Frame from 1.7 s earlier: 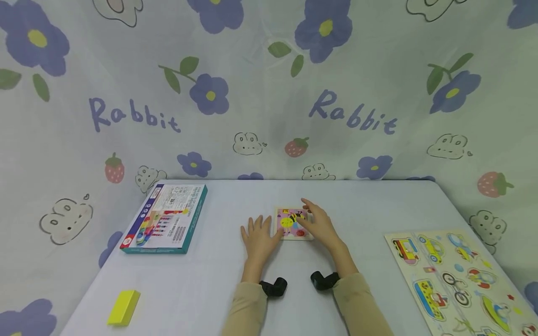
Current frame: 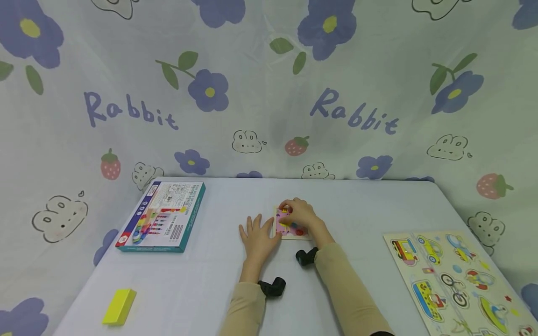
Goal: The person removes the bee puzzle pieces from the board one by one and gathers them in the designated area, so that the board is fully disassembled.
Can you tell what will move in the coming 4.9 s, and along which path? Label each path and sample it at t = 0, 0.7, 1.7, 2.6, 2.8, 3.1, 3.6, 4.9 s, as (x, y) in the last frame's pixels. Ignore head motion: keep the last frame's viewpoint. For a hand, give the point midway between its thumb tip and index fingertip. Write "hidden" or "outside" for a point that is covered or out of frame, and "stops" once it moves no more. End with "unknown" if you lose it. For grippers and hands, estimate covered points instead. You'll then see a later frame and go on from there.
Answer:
pink corner puzzle piece with orange mark: (283, 212) (284, 212) (283, 211) (284, 210) (290, 208) (302, 205) (321, 209) hidden
right hand: (274, 216) (273, 215) (274, 215) (276, 214) (281, 211) (296, 204) (321, 207) (304, 205)

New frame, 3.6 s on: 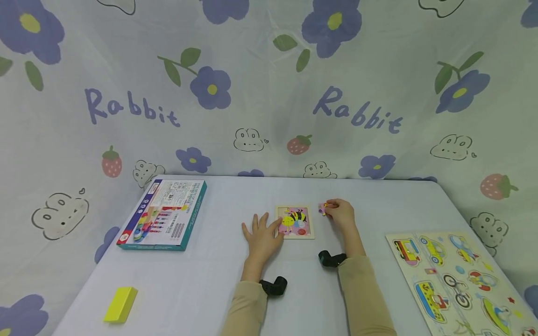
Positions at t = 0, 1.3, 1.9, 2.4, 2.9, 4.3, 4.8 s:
pink edge puzzle piece with bee wing: (294, 212) (294, 212) (294, 212) (294, 212) (293, 212) (297, 205) (310, 201)
right hand: (323, 207) (306, 204) (290, 210) (282, 215) (281, 214) (292, 205) (310, 202)

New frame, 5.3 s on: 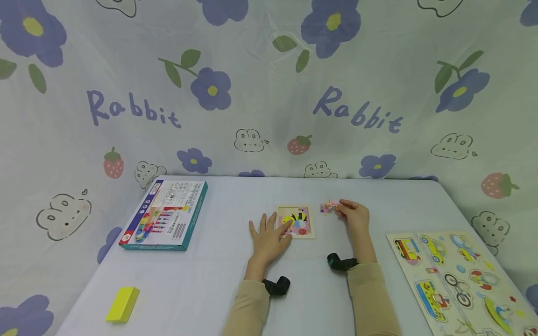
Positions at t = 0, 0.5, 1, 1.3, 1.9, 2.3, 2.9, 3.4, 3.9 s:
right hand: (336, 205) (341, 208) (337, 204) (326, 202) (307, 205) (296, 215) (293, 219) (298, 211) (304, 208)

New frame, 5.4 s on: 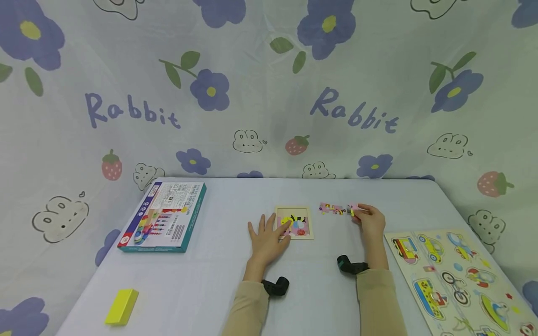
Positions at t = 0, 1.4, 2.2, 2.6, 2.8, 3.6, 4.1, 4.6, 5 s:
puzzle piece with yellow bee face: (286, 220) (286, 220) (286, 220) (286, 220) (285, 221) (285, 220) (288, 217) (310, 213) (323, 217)
right hand: (354, 208) (331, 202) (292, 213) (283, 218) (281, 221) (280, 221) (285, 216) (309, 210) (324, 215)

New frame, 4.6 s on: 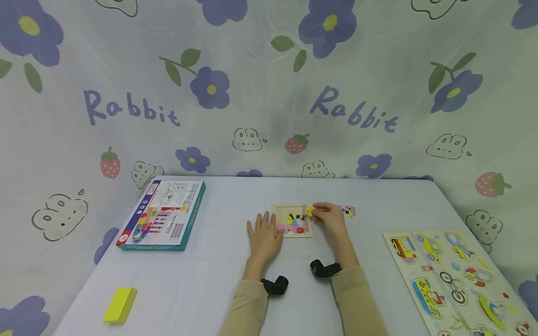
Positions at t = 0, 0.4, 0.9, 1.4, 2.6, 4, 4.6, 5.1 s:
puzzle piece with yellow bee face: (309, 212) (322, 216) stops
puzzle piece with striped bee body: (293, 219) (293, 219) (293, 219) (293, 219) (293, 219) (293, 217) (302, 211) (325, 210)
right hand: (308, 209) (323, 214) (325, 217) (321, 211) (285, 220) (288, 216) (302, 207) (324, 210)

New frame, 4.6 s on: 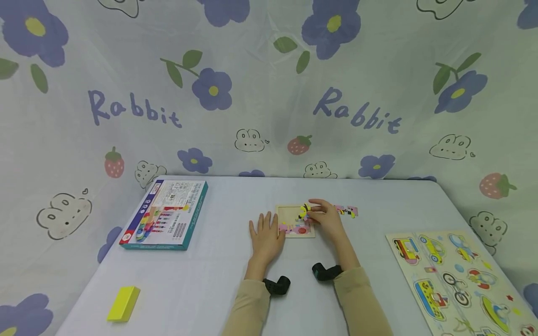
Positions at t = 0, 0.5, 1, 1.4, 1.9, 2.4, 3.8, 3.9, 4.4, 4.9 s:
puzzle piece with striped bee body: (304, 212) (328, 211) (341, 218) stops
pink edge puzzle piece with bee tail: (306, 222) (306, 222) (306, 222) (306, 222) (306, 222) (306, 222) (306, 218) (306, 217) (310, 213) (328, 210)
right hand: (304, 208) (327, 211) (341, 218) (341, 219) (333, 212) (314, 211) (301, 222) (302, 221) (308, 214) (328, 211)

